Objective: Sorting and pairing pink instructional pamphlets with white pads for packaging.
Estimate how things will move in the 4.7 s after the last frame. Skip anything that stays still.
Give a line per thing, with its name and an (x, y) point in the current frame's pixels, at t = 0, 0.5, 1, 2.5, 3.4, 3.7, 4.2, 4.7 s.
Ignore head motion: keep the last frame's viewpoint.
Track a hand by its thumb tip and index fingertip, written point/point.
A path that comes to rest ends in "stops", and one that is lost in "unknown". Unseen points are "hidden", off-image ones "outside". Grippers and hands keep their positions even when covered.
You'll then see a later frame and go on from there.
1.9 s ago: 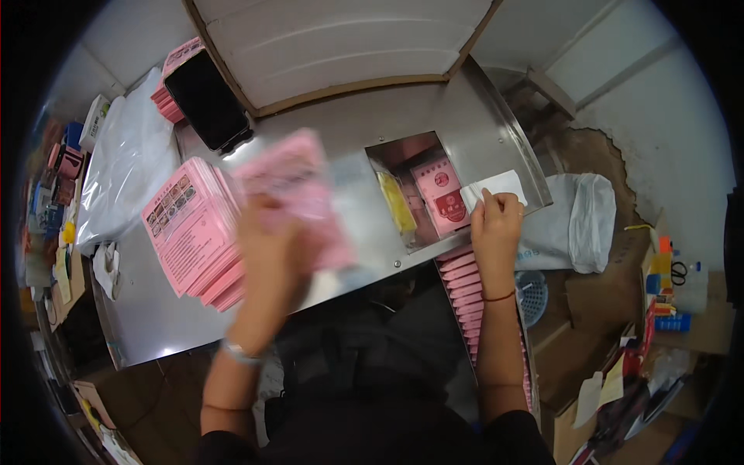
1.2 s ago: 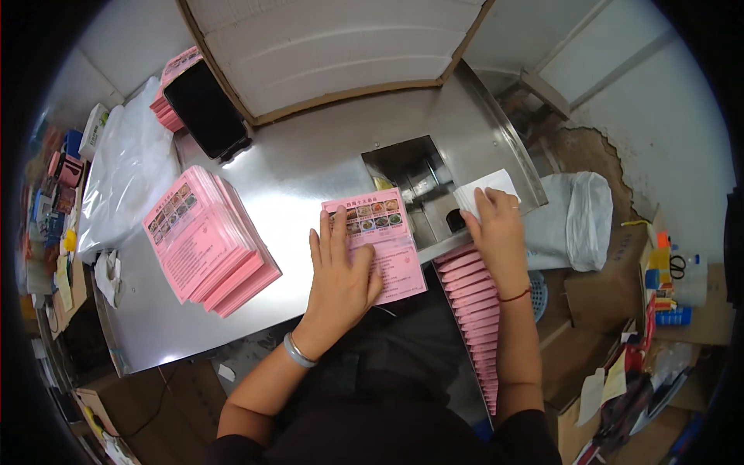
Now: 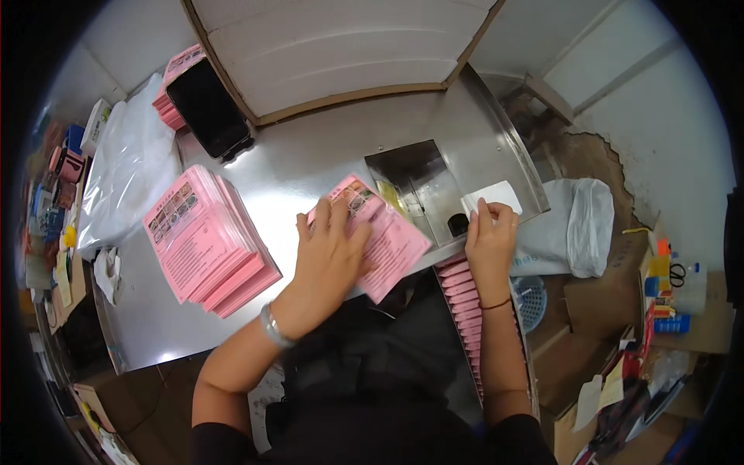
pink pamphlet: (366, 238) (389, 237) (410, 205) hidden hidden hidden hidden hidden
pink pamphlet: (188, 232) (188, 232) (187, 225) (360, 238) stops
stack of white pads: hidden hidden hidden hidden hidden hidden (468, 38) (502, 182)
white pad: (492, 200) (370, 294) hidden hidden hidden hidden hidden hidden
left hand: (368, 266)/(368, 239) (359, 267)/(370, 232) (214, 243)/(196, 229) (337, 108)/(305, 50) outside outside (353, 35)/outside (431, 143)/(456, 104)
right hand: (476, 218)/(483, 201) (400, 277)/(386, 256) (449, 212)/(458, 202) (542, 112)/(540, 93) outside outside (554, 110)/(626, 112) (534, 248)/(570, 226)

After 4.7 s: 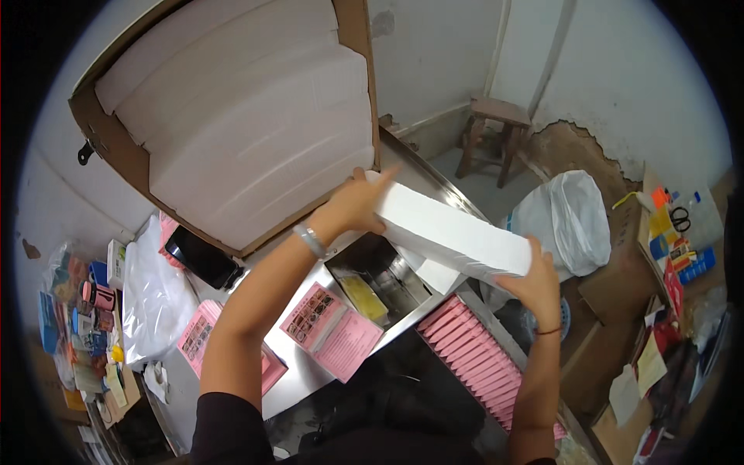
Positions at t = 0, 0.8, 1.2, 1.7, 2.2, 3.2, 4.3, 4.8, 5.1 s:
pink pamphlet: (331, 331) (331, 331) (331, 331) (331, 331) (331, 331) (341, 327) (353, 323) (352, 322) (363, 324)
stack of white pads: (451, 230) (463, 238) (461, 237) (480, 243) (497, 256) (455, 249) stops
stack of white pads: hidden hidden (408, 208) (425, 161) stops
stack of white pads: hidden hidden hidden (456, 226) (420, 200) (445, 199) stops
left hand: (374, 225)/(382, 182) (356, 173)/(358, 178) (414, 247)/(394, 205) (462, 269)/(450, 226) (413, 218)/(397, 208) (316, 352)/(305, 330) (357, 344)/(341, 326) (357, 343)/(340, 327) (364, 351)/(349, 329)
right hand: (500, 279)/(530, 242) (497, 291)/(520, 270) (493, 288)/(513, 267) (482, 277)/(501, 260) (464, 283)/(493, 257) (600, 217)/(598, 217) (458, 248)/(459, 232) (461, 242)/(460, 231) (463, 241)/(460, 223)

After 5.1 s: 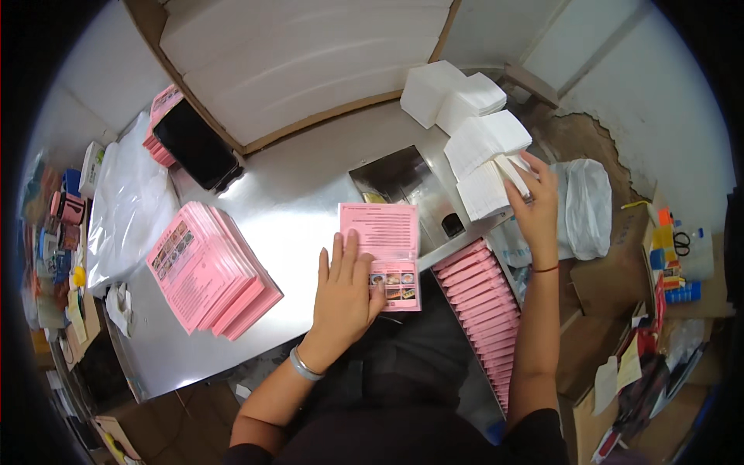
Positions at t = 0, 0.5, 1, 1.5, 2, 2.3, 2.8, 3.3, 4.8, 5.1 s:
pink pamphlet: (380, 256) (365, 225) (367, 240) (388, 219) (388, 219) (388, 219) hidden hidden hidden hidden
pink pamphlet: (191, 267) (191, 267) (191, 267) (205, 256) (224, 247) (378, 261) (348, 250) (365, 237) (431, 232) hidden
pink pamphlet: hidden hidden hidden hidden hidden (215, 258) (215, 258) (215, 258) (366, 246) (356, 251)
white pad: (513, 176) (380, 226) hidden hidden hidden hidden hidden hidden hidden hidden
white pad: hidden hidden hidden hidden (505, 183) (504, 190) (350, 261) hidden hidden hidden
white pad: hidden hidden hidden hidden hidden hidden hidden hidden (363, 297) (365, 247)
left hand: (375, 287)/(363, 259) (378, 272)/(389, 222) (371, 277)/(366, 229) (247, 317)/(236, 270) (241, 258)/(229, 258) (383, 292)/(376, 265) (359, 292)/(354, 270) (381, 271)/(360, 238) (349, 292)/(345, 258) (356, 286)/(353, 261)
right hand: (508, 187)/(509, 168) (381, 250)/(372, 230) (382, 241)/(381, 231) (428, 207)/(435, 196) (496, 192)/(496, 184) (502, 198)/(502, 180) (378, 257)/(366, 245) (491, 200)/(490, 188) (396, 294)/(376, 279) (411, 242)/(397, 227)

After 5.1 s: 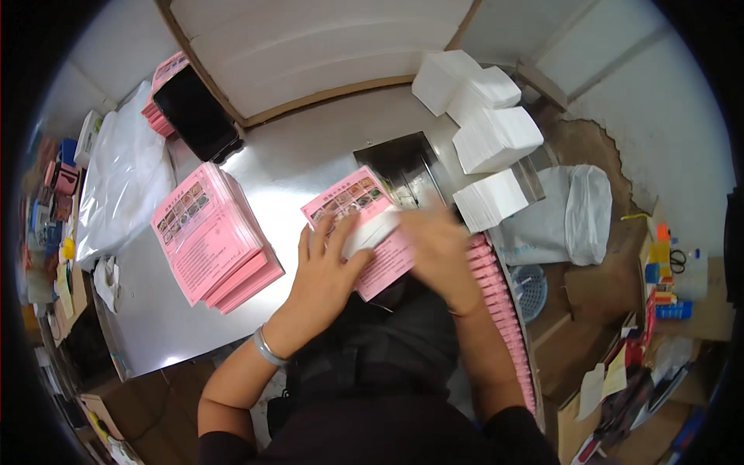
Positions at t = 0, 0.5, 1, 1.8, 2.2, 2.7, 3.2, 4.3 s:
pink pamphlet: (363, 232) (373, 232) (385, 196) (439, 204) hidden hidden hidden hidden
pink pamphlet: (202, 232) (202, 232) (202, 232) (374, 243) (362, 230) (372, 238) (402, 183) hidden
pink pamphlet: hidden hidden hidden (204, 228) (204, 228) (204, 228) (204, 228) (374, 233)
white pad: hidden hidden hidden (418, 251) (370, 229) hidden hidden hidden
left hand: (358, 270)/(358, 243) (378, 270)/(366, 232) (405, 292)/(428, 251) (355, 273)/(358, 241) (363, 274)/(363, 244) (363, 271)/(353, 231) (392, 292)/(402, 248) (354, 267)/(353, 238)
right hand: (420, 230)/(407, 213) (498, 206)/(498, 185) (394, 210)/(396, 205) (425, 261)/(413, 239) (458, 221)/(452, 205) (483, 219)/(483, 193) (401, 200)/(404, 197) (379, 255)/(367, 237)

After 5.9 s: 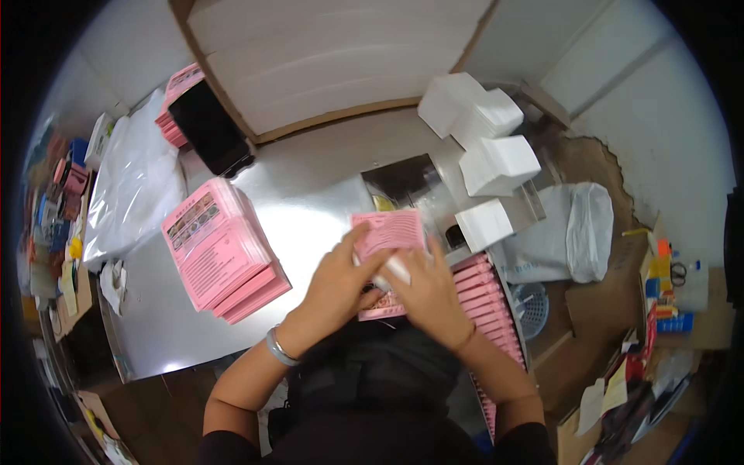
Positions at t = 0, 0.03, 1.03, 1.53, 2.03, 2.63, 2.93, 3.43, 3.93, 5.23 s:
pink pamphlet: (388, 258) (390, 255) (449, 240) hidden hidden hidden hidden hidden hidden hidden
pink pamphlet: (209, 242) (209, 242) (227, 233) (291, 253) (387, 267) (375, 255) (375, 249) (386, 261) (386, 219) hidden
pink pamphlet: hidden hidden hidden (220, 238) (220, 238) (220, 238) (220, 238) (220, 238) (220, 238) (361, 243)
stack of white pads: (500, 165) (500, 165) (505, 162) (482, 187) (489, 207) stops
white pad: (393, 271) (390, 248) hidden hidden hidden hidden hidden hidden hidden hidden
white pad: hidden hidden hidden hidden (504, 183) (381, 276) (379, 248) hidden hidden hidden
left hand: (366, 283)/(386, 248) (376, 287)/(398, 250) (258, 289)/(235, 262) (311, 267)/(291, 256) (369, 289)/(368, 268) (353, 287)/(351, 259) (366, 291)/(371, 274) (384, 301)/(377, 262) (392, 299)/(416, 258) (375, 270)/(363, 235)
right hand: (385, 294)/(372, 280) (383, 275)/(375, 262) (516, 144)/(526, 140) (492, 171)/(498, 167) (493, 198)/(497, 183) (383, 284)/(370, 266) (471, 223)/(471, 203) (501, 210)/(502, 190) (400, 234)/(399, 228) (486, 213)/(487, 199)

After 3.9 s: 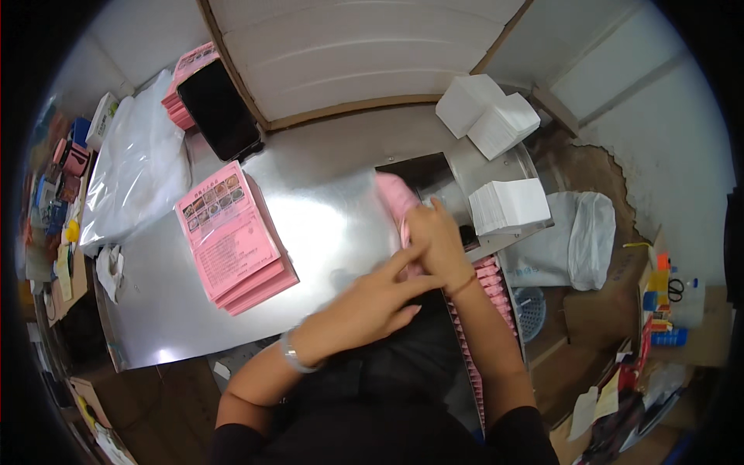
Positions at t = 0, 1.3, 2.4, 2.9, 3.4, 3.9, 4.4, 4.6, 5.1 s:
pink pamphlet: (227, 229) (373, 238) (391, 258) (411, 208) (453, 216) hidden hidden hidden hidden
pink pamphlet: hidden (223, 231) (223, 231) (223, 231) (371, 251) (387, 259) (390, 261) (389, 260) (378, 240)
left hand: (402, 297)/(431, 258) (385, 267)/(375, 230) (377, 287)/(381, 258) (358, 290)/(363, 252) (371, 267)/(353, 254) (381, 273)/(374, 261) (373, 284)/(377, 259) (370, 283)/(375, 257) (369, 282)/(367, 259)
right hand: (412, 231)/(411, 225) (501, 217)/(503, 203) (499, 232)/(500, 209) (422, 216)/(422, 204) (504, 213)/(511, 196) (507, 210)/(509, 197) (502, 208)/(505, 200) (513, 215)/(515, 197) (390, 254)/(374, 237)

